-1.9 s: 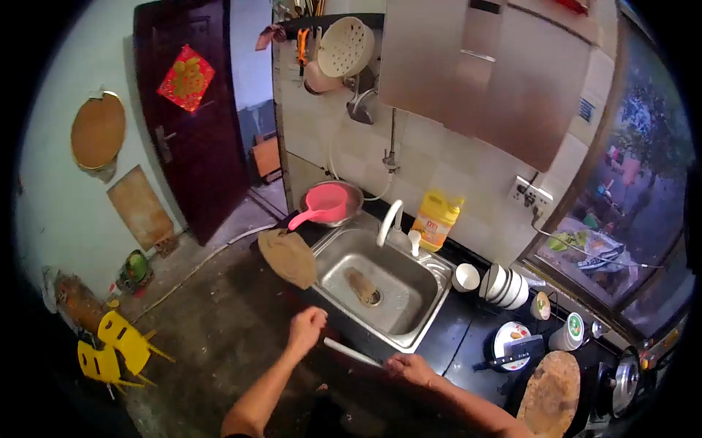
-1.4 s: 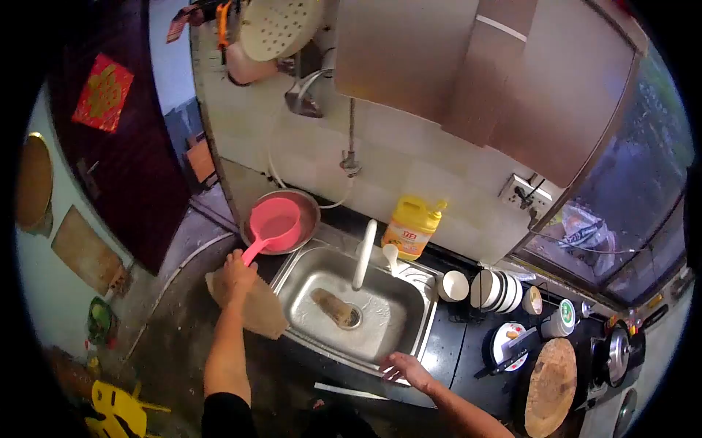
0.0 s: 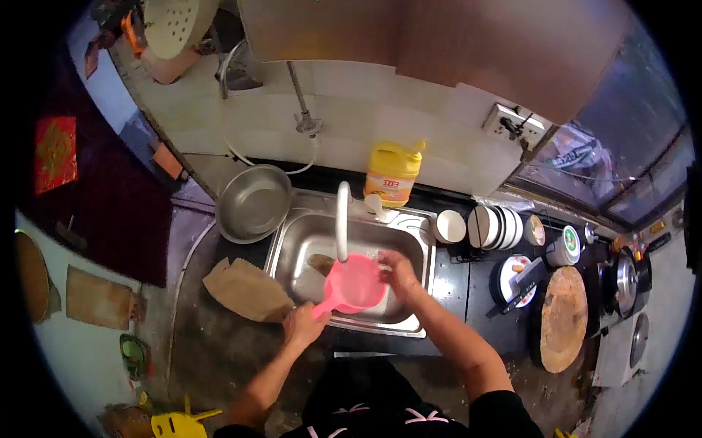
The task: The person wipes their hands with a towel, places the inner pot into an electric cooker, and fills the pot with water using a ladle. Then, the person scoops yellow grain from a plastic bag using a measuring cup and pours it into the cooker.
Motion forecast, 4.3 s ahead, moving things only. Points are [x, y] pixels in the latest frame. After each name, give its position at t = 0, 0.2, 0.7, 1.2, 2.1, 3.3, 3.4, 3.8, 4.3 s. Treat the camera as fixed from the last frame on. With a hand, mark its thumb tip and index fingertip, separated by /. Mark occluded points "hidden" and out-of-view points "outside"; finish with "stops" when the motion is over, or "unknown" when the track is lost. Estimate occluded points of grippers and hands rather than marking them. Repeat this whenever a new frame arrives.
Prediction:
pink plastic water ladle: [353, 285] [353, 282] [324, 285] [334, 284] [340, 288] [338, 297] stops
left hand: [328, 316]/[314, 313] [328, 311]/[322, 306] [316, 318]/[311, 322] [332, 314]/[342, 325] [348, 320]/[350, 328] [350, 324]/[351, 335] stops
right hand: [384, 256]/[378, 255] [356, 303]/[347, 305] [320, 309]/[309, 320] [329, 316]/[326, 325] [335, 317]/[332, 330] [338, 322]/[334, 334] stops

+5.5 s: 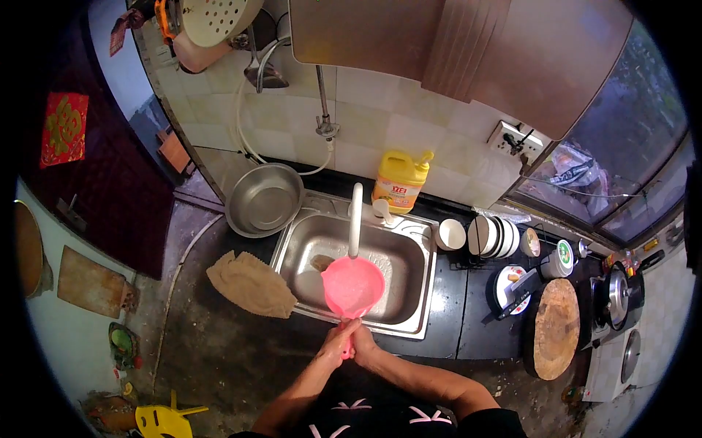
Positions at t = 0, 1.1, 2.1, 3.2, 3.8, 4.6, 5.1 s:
right hand: [345, 316]/[343, 329] [351, 317]/[344, 330] [356, 320]/[343, 331] [574, 428]/outside [530, 335]/[496, 335] [346, 324]/[344, 325] [351, 325]/[347, 328]

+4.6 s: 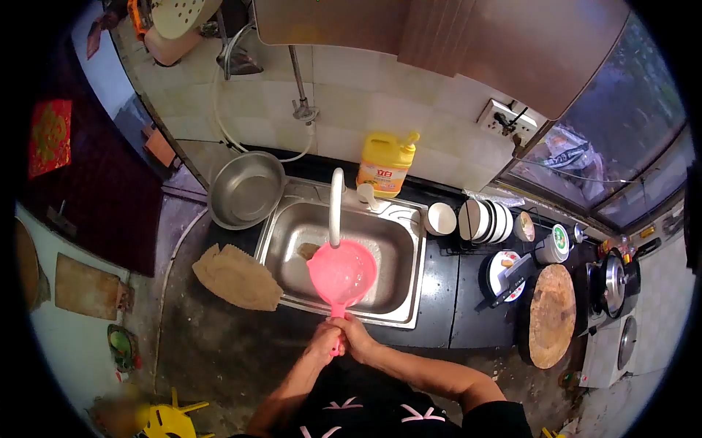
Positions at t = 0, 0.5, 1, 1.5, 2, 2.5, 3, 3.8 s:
pink plastic water ladle: [342, 275] [344, 276] [337, 278] [341, 280] [341, 279] [337, 276] [332, 277] [311, 277]
left hand: [343, 326]/[346, 328] [345, 325]/[346, 329] [347, 330]/[346, 331] [357, 335]/[355, 334] [357, 335]/[354, 334] [347, 334]/[345, 333] [340, 337]/[337, 335] [315, 333]/[312, 333]
right hand: [330, 318]/[329, 319] [336, 319]/[332, 321] [388, 260]/[385, 265] [385, 244]/[388, 213] [385, 239]/[384, 207] [381, 241]/[383, 207] [382, 243]/[381, 209] [378, 294]/[378, 289]

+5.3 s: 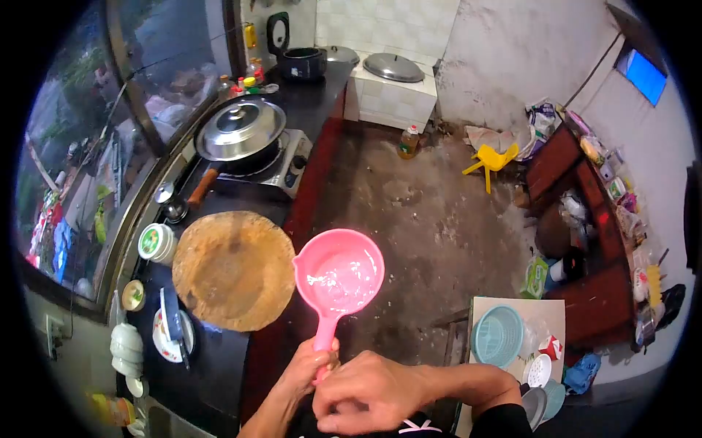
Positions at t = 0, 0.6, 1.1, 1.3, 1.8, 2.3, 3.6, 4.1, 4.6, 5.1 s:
pink plastic water ladle: [338, 276] [372, 121] [352, 60] [342, 51] [316, 32] [307, 32] [295, 24] [302, 48] [306, 57] [304, 57]
left hand: [335, 358]/[334, 349] [371, 157]/[372, 154] [363, 76]/[362, 76] [354, 63]/[355, 64] [327, 42]/[327, 44] [321, 40]/[321, 42] [315, 35]/[312, 32] [329, 52]/[326, 53] [333, 57]/[331, 60] [331, 57]/[328, 60]
right hand: [327, 419]/[330, 413] [409, 39]/[409, 49] [368, 73]/[363, 80] [353, 61]/[347, 65] [327, 39]/[320, 43] [322, 36]/[313, 41] [324, 32]/[313, 34] [292, 37]/[291, 42] [281, 39]/[281, 43] [282, 40]/[282, 43]

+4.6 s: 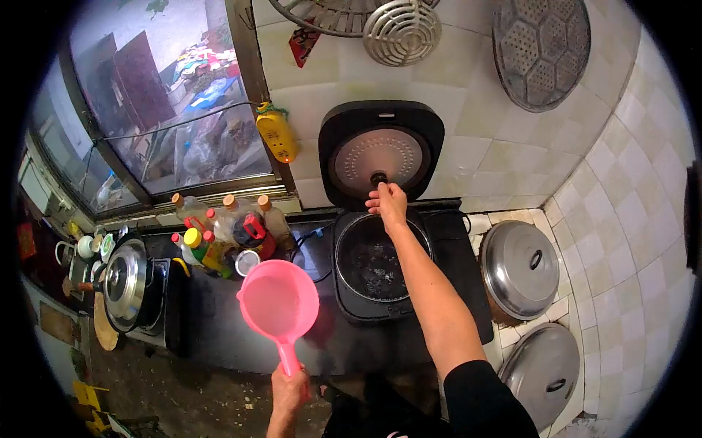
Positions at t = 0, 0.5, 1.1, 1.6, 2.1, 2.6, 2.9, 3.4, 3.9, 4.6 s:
pink plastic water ladle: [279, 304] [292, 295] [298, 294] [298, 291] [298, 291] [299, 297] [300, 297] [300, 296] [301, 301] [301, 314]
left hand: [304, 371]/[301, 367] [315, 364]/[312, 358] [321, 360]/[319, 354] [324, 357]/[321, 352] [323, 356]/[320, 351] [324, 360]/[321, 355] [324, 360]/[322, 355] [327, 359]/[324, 354] [327, 362]/[324, 358] [328, 374]/[325, 370]

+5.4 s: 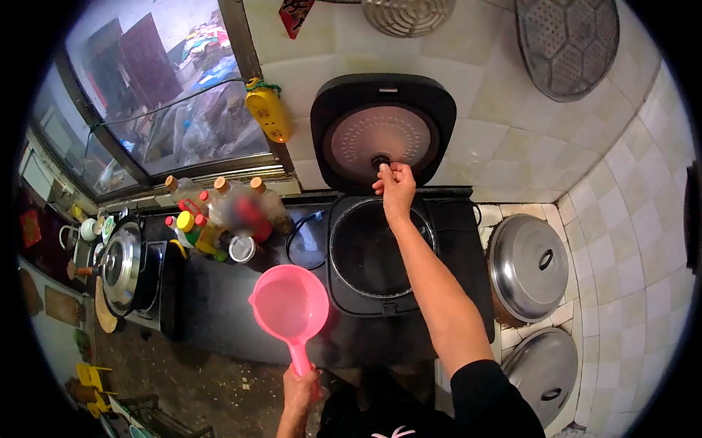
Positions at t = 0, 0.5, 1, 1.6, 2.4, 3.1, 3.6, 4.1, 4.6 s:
pink plastic water ladle: [290, 307] [255, 323] [211, 365] [155, 417] [84, 354] [81, 329] [81, 312] hidden hidden
left hand: [318, 372]/[313, 367] [292, 384]/[289, 378] [252, 411]/[250, 406] [204, 435]/[206, 435] [148, 432]/[151, 434] [131, 431]/[139, 432] outside outside unknown
right hand: [383, 166]/[388, 166] [314, 273]/[310, 269] [260, 359]/[265, 356] [222, 423]/[228, 423] [97, 370]/[100, 373] [86, 293]/[88, 296] [91, 356]/[93, 359] outside unknown

